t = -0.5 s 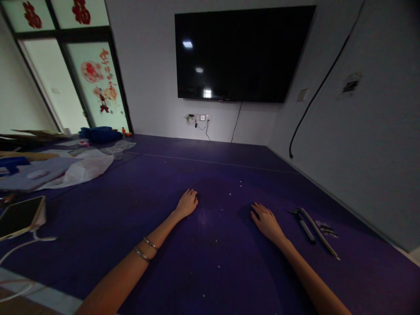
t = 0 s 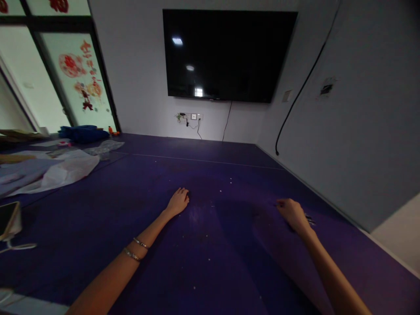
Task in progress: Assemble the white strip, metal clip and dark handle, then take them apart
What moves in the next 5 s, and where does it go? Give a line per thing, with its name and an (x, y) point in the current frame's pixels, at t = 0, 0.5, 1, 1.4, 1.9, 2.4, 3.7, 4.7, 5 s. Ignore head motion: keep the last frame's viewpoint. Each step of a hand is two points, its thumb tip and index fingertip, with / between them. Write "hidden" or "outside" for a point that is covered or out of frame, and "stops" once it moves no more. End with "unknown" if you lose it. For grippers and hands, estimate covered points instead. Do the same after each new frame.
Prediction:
dark handle with grey grip: (287, 218) (287, 218) (286, 214) (260, 198) (241, 200) (209, 201) (208, 198) stops
white strip: (298, 219) (298, 219) (298, 219) (298, 219) (298, 219) (298, 219) hidden (222, 198) (217, 198)
left hand: (187, 196)/(189, 193) (187, 196)/(189, 192) (191, 192)/(192, 190) (241, 196)/(240, 204) (241, 196)/(239, 206) (211, 196)/(208, 198) (212, 197)/(206, 199) (211, 204)/(206, 205) (211, 202)/(206, 205)
right hand: (278, 207)/(275, 204) (289, 220)/(288, 221) (290, 221)/(287, 221) (264, 205)/(261, 207) (243, 207)/(240, 203) (275, 210)/(272, 211) unknown

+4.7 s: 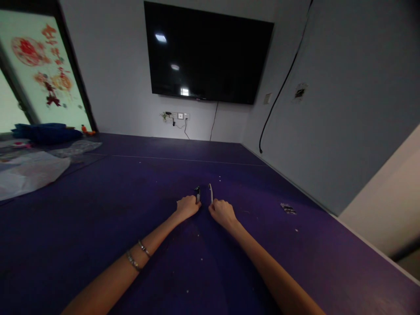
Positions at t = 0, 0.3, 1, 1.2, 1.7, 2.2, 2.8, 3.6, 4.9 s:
metal clips: (288, 209) (288, 209) (288, 209) (288, 209) (288, 208) (284, 206) (219, 195) (215, 196) (215, 196)
left hand: (201, 203)/(196, 205) (201, 201)/(196, 204) (192, 194)/(190, 195) (192, 195)/(190, 195) (192, 197)/(190, 195) (193, 197)/(191, 196) (193, 198)/(192, 197) (193, 197)/(192, 196) (186, 190)/(185, 189)
right hand: (212, 204)/(215, 207) (208, 206)/(210, 208) (254, 195)/(253, 191) (276, 202)/(276, 196) (285, 211)/(281, 204) (281, 208)/(279, 199) (217, 199)/(217, 189) (219, 194)/(218, 188) (231, 200)/(230, 194)

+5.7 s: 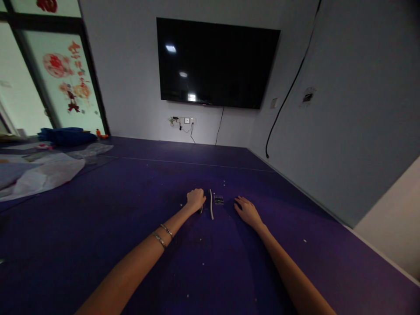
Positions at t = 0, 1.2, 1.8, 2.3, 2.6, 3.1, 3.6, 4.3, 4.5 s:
dark handle with grey grip: (202, 206) (192, 195) (189, 199) (190, 200) (190, 200) (190, 197) (197, 187) (203, 187) (203, 188)
left hand: (205, 197)/(203, 196) (194, 189)/(198, 197) (196, 192)/(195, 199) unknown

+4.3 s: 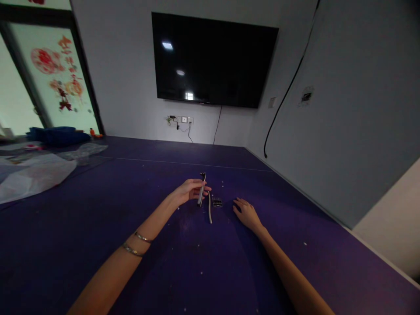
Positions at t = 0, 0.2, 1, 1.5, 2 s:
left hand: (206, 184)/(206, 184) (207, 187)/(204, 186) (211, 193)/(206, 190) stops
right hand: (234, 206)/(233, 201) (234, 206)/(233, 201) (230, 197)/(229, 199) (207, 208)/(211, 209) unknown

